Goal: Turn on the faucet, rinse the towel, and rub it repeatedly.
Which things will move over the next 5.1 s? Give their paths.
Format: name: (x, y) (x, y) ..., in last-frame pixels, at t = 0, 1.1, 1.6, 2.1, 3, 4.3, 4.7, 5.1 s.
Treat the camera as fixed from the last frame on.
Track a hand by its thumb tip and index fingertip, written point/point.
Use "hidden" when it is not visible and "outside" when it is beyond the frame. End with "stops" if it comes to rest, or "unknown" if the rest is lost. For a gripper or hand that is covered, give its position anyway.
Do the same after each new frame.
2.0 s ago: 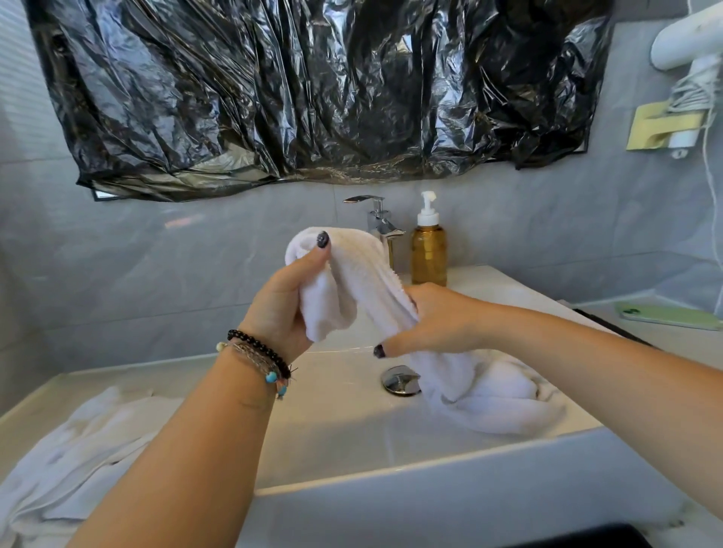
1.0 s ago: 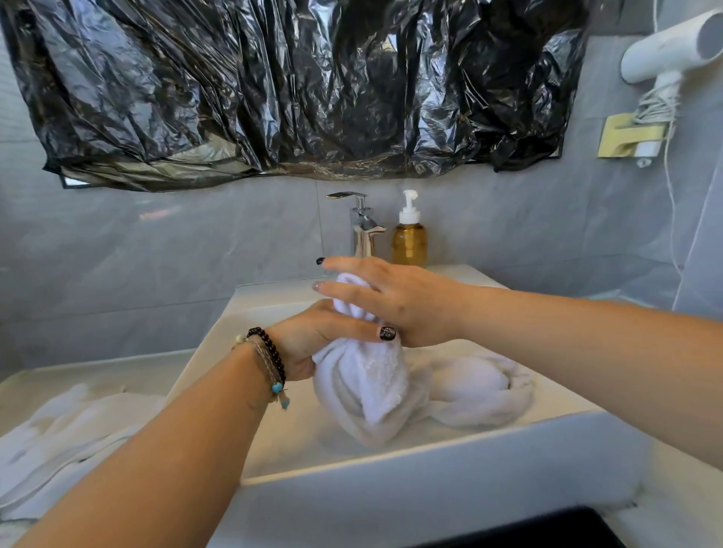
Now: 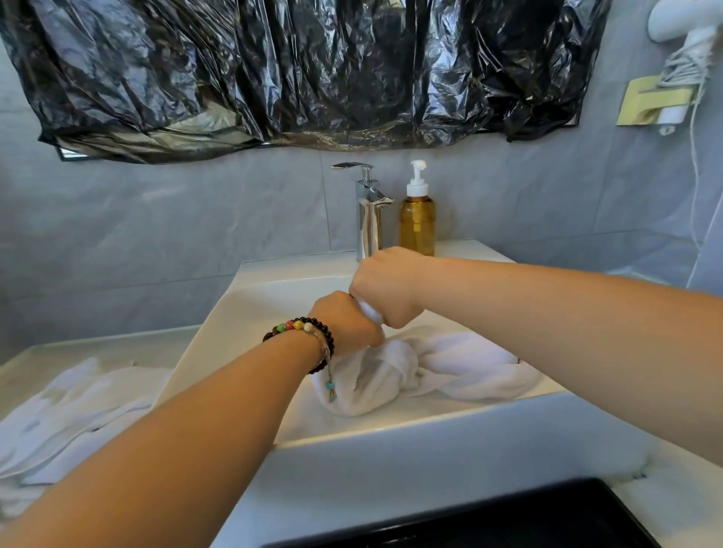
white towel: (395, 362) (326, 304) (352, 342) (375, 344) (367, 361) (370, 326) (385, 338) (358, 347)
left hand: (373, 335)/(366, 334) (295, 208)/(295, 215) (300, 252)/(298, 258) (332, 259)/(362, 302) (308, 241)/(344, 263) (345, 258)/(361, 266) (364, 319)/(377, 339) (304, 250)/(343, 268)
right hand: (386, 302)/(376, 301) (304, 318)/(300, 320) (317, 334)/(326, 322) (353, 276)/(339, 264) (328, 240)/(343, 273) (379, 219)/(373, 230) (405, 221)/(396, 220) (337, 243)/(353, 271)

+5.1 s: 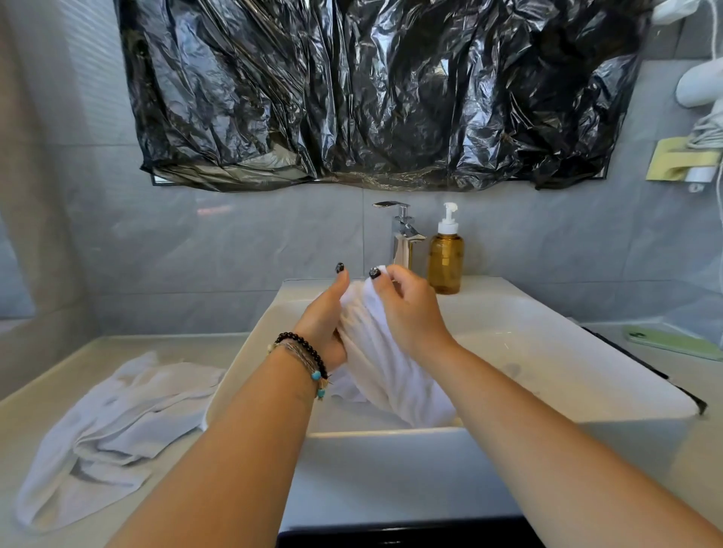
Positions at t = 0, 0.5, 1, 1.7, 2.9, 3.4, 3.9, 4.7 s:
white towel: (386, 364) (399, 356) (393, 367) (389, 369) (390, 348) (393, 371) (393, 363) (408, 355)
left hand: (346, 275)/(377, 294) (379, 281)/(380, 285) (365, 269)/(375, 283) (368, 286)/(362, 282) (357, 278)/(356, 280) (369, 286)/(388, 302) (360, 281)/(377, 293) (365, 297)/(387, 287)
right hand: (376, 272)/(388, 297) (429, 263)/(417, 284) (381, 256)/(378, 282) (376, 261)/(375, 285) (370, 299)/(363, 308) (369, 263)/(376, 294) (386, 262)/(387, 284) (394, 296)/(391, 298)

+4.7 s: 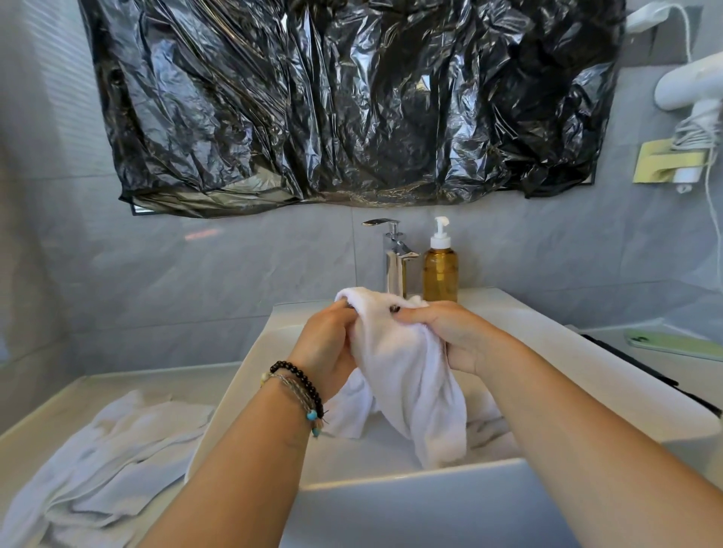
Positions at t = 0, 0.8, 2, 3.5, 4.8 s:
white towel: (409, 382) (416, 376) (400, 401) (396, 425) (402, 415)
left hand: (359, 322)/(382, 310) (371, 321)/(368, 351) (358, 333)/(323, 352) (361, 345)/(389, 361) (391, 339)/(396, 355)
right hand: (390, 320)/(388, 321) (426, 287)/(429, 294) (371, 321)/(376, 334) (362, 307)/(372, 354) (391, 291)/(395, 325)

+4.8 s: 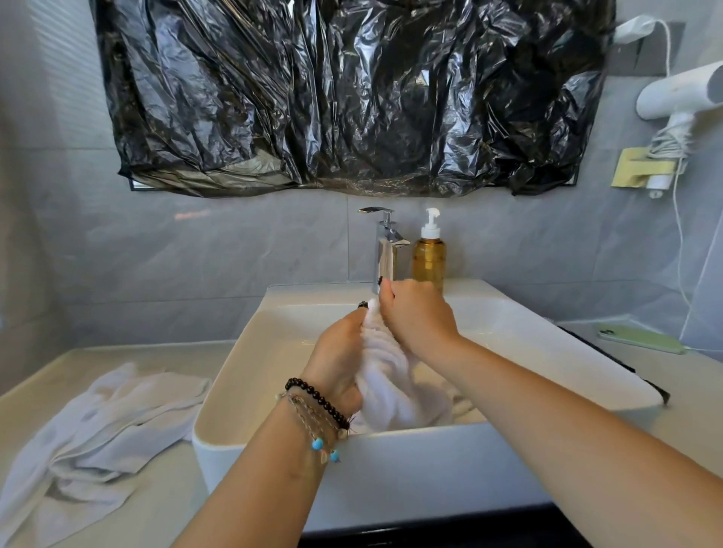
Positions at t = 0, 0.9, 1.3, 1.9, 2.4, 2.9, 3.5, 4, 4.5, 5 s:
white towel: (390, 384) (404, 352) (406, 348) (387, 370) (383, 378) (387, 375) (385, 383) (396, 379) (399, 370) (455, 336)
left hand: (382, 316)/(387, 330) (366, 255)/(379, 277) (386, 284)/(394, 296) (351, 244)/(381, 272) (357, 273)/(369, 284) (367, 274)/(378, 281) (364, 294)/(372, 298) (374, 285)/(387, 292) (389, 282)/(404, 300) (425, 331)/(419, 339)
right hand: (384, 273)/(386, 305) (372, 261)/(423, 261) (401, 255)/(438, 270) (348, 247)/(359, 275) (360, 261)/(360, 290) (371, 256)/(371, 276) (363, 280)/(360, 306) (381, 270)/(382, 290) (401, 264)/(404, 286) (525, 220)/(547, 244)

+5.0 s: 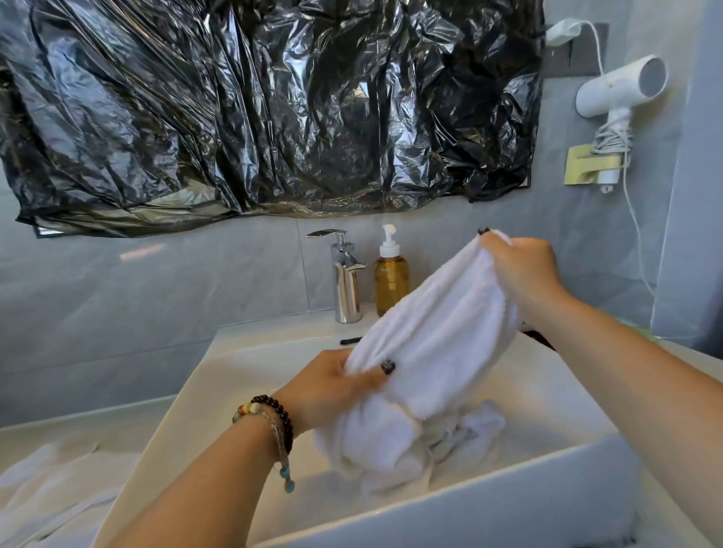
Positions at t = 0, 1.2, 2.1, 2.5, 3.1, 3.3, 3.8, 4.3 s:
white towel: (424, 371) (369, 404) (347, 445) (389, 410) (405, 427) stops
left hand: (388, 370)/(385, 378) (296, 282)/(332, 294) (307, 317)/(306, 334) (369, 333)/(377, 343) (346, 331)/(352, 360) (347, 336)/(351, 364) (352, 337)/(353, 366) (354, 336)/(357, 364)
right hand: (483, 232)/(509, 256) (346, 265)/(369, 312) (295, 305)/(294, 346) (391, 272)/(405, 298) (420, 246)/(418, 260) (399, 218)/(394, 243) (384, 230)/(377, 235) (384, 232)/(379, 235)

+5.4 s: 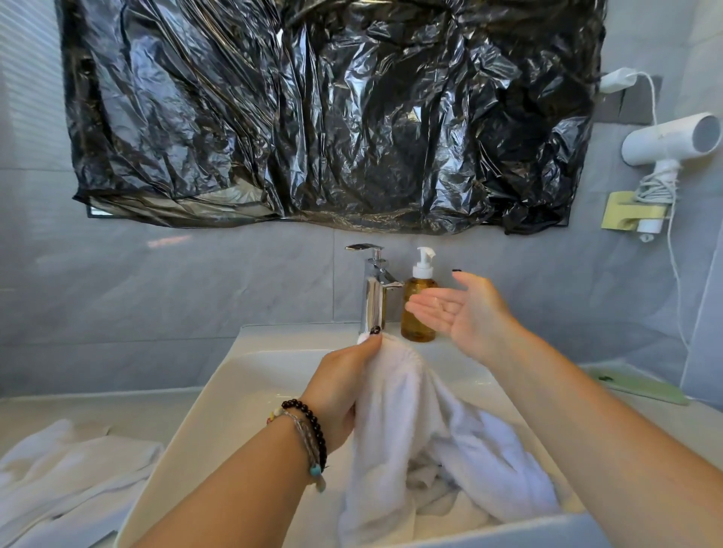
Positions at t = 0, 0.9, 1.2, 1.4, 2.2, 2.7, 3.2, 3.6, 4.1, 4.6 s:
white towel: (429, 446) (388, 417) (399, 462) (385, 415) (428, 455) (455, 351) (396, 403) (363, 444) (379, 455) (361, 470)
left hand: (381, 337)/(394, 354) (335, 329)/(384, 340) (349, 336)/(402, 336) (341, 333)/(389, 339) (403, 351)/(396, 391) (416, 264)/(395, 289) (381, 334)/(372, 356) (345, 286)/(377, 322) (376, 323)/(393, 342) (357, 332)/(363, 346)
right hand: (445, 274)/(416, 297) (343, 480)/(375, 361) (362, 358)/(393, 296) (340, 502)/(371, 366) (395, 381)/(395, 383) (442, 198)/(506, 209) (415, 279)/(435, 302) (358, 308)/(372, 342) (383, 292)/(387, 318) (357, 315)/(357, 348)

